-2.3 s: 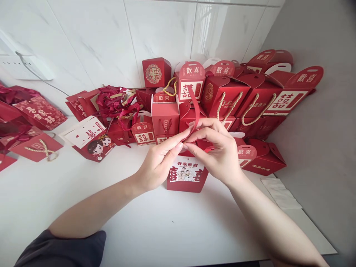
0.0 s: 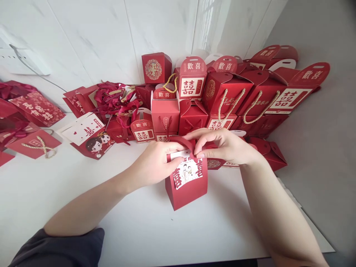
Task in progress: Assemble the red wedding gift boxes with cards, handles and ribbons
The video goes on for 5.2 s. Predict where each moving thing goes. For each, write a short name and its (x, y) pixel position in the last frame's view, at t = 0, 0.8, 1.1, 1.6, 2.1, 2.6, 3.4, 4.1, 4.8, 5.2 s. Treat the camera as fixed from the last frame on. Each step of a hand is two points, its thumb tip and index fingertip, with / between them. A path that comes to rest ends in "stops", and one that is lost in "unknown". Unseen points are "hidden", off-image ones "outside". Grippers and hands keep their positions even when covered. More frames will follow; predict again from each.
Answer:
red handle strap: (182, 141) (176, 134) (178, 132) (173, 129) (172, 130) (178, 136) (181, 140) (180, 141) (182, 136) (187, 147)
left hand: (184, 158)/(188, 158) (179, 154)/(175, 161) (180, 151)/(177, 159) (180, 150)/(180, 155) (178, 150)/(175, 155) (175, 152)/(181, 152) (185, 149)/(186, 152) (182, 156)/(184, 152) (183, 158)/(187, 157) (186, 166)/(194, 165)
right hand: (197, 157)/(195, 156) (189, 155)/(186, 158) (188, 156)/(186, 156) (185, 152)/(182, 151) (185, 150)/(185, 156) (190, 150)/(187, 153) (192, 146)/(186, 149) (186, 147)/(182, 149) (188, 137)/(185, 136) (196, 151)/(192, 149)

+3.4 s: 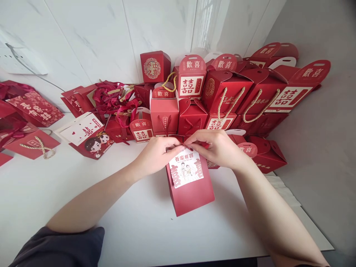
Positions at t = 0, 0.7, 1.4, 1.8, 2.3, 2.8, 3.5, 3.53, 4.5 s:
red gift box with white wedding-couple card: (190, 180) (189, 181) (186, 176) (188, 179) (190, 181) (189, 179) (189, 179) (189, 179) (197, 192)
red handle strap: (181, 139) (179, 141) (181, 135) (186, 146) (191, 152) (192, 151) (191, 144) (192, 144) (192, 155)
small gold fastener: hidden hidden hidden (190, 151) hidden hidden (197, 162) (197, 162) (196, 180)
left hand: (184, 149)/(186, 151) (181, 155)/(183, 152) (182, 157)/(187, 157) (186, 166)/(193, 165) (189, 167)/(195, 167) (191, 162)/(195, 163) (194, 169)/(191, 167) (195, 168)/(191, 167) (192, 188)/(192, 189)
right hand: (191, 145)/(185, 148) (186, 147)/(181, 149) (187, 136)/(185, 135) (196, 151)/(191, 149) (203, 162)/(200, 159) (203, 165)/(197, 161) (199, 170)/(195, 167) (200, 170)/(195, 167) (203, 181)/(198, 179)

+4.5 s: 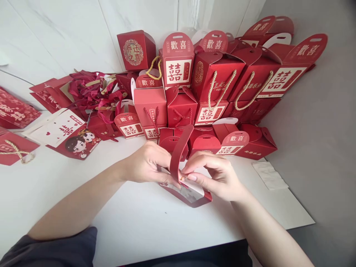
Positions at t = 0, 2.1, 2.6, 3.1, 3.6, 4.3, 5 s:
red gift box with white wedding-couple card: (185, 190) (191, 190) (190, 188) (190, 190) (190, 188) (176, 179) (183, 170)
red handle strap: (179, 151) (177, 159) (184, 161) (180, 165) (182, 165) (186, 185) (186, 187)
left hand: (181, 186)/(181, 186) (183, 183)/(176, 175) (183, 187)/(175, 175) (181, 184)/(173, 173) (184, 181)/(174, 172) (184, 181)/(176, 180) (181, 182)/(178, 184)
right hand: (191, 178)/(185, 177) (187, 153)/(176, 147) (194, 164)/(195, 163) (189, 165)/(189, 164) (191, 167)/(191, 164) (199, 182)/(189, 178) (195, 189)/(187, 177)

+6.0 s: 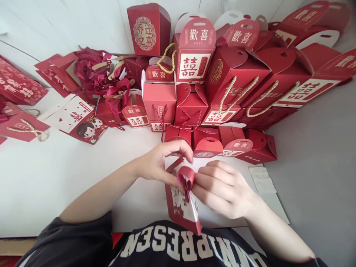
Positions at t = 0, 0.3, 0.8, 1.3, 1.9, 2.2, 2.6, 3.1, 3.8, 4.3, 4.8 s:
red gift box with white wedding-couple card: (182, 203) (183, 190) (185, 182) (188, 177) (187, 176) (189, 176) stops
red handle strap: (186, 177) (192, 162) (198, 160) (196, 156) (193, 157) (192, 157) (192, 160) (190, 159) (192, 160) stops
left hand: (185, 196)/(188, 167) (183, 169)/(188, 170) (187, 178)/(192, 171) (186, 166)/(190, 163) (186, 165)/(189, 163) (184, 166)/(188, 165) (186, 168)/(186, 173) (185, 166)/(184, 170) (186, 169)/(187, 170) stops
right hand: (199, 188)/(190, 190) (195, 179)/(194, 182) (196, 172)/(198, 179) (203, 170)/(204, 164) (192, 164)/(194, 151) (201, 169)/(203, 162) (200, 170)/(194, 169) (195, 172)/(197, 169) (196, 174)/(198, 169) (195, 176)/(198, 170) (198, 172)/(200, 170)

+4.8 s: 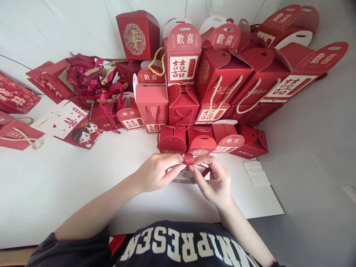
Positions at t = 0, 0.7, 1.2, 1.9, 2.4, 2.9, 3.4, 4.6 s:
left hand: (182, 166)/(187, 165) (182, 167)/(185, 168) (187, 170)/(187, 163) (185, 173)/(184, 173) (182, 167)/(186, 162) (183, 165)/(186, 162) (184, 166)/(187, 164) (184, 170)/(179, 172)
right hand: (193, 169)/(193, 166) (192, 169)/(192, 165) (194, 170)/(182, 163) (191, 176)/(190, 176) (190, 167)/(189, 165) (190, 163)/(192, 165) (190, 164)/(193, 167) (189, 171)/(191, 160)

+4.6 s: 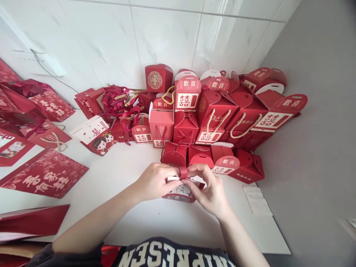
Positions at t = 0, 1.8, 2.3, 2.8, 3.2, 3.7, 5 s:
red gift box with white wedding-couple card: (181, 191) outside stops
red handle strap: (183, 172) outside outside outside outside outside hidden
red floral gift box with gold calligraphy: (49, 174) (49, 181) (92, 174) (108, 172) (119, 161) (133, 150) (130, 151)
red gift box with pale pink card: (32, 223) (32, 223) (32, 223) (21, 221) (84, 200) (152, 173) (151, 179)
left hand: (182, 180)/(178, 182) (18, 185)/(22, 179) (79, 177)/(60, 186) (94, 174)/(76, 181) (100, 159)/(86, 168) (120, 140)/(121, 137) (116, 95)/(118, 93)
right hand: (186, 181)/(189, 172) (184, 205)/(178, 203) (86, 248)/(85, 225) (46, 222)/(56, 211) (113, 197)/(114, 195) (172, 181)/(177, 189) (170, 204)/(171, 206)

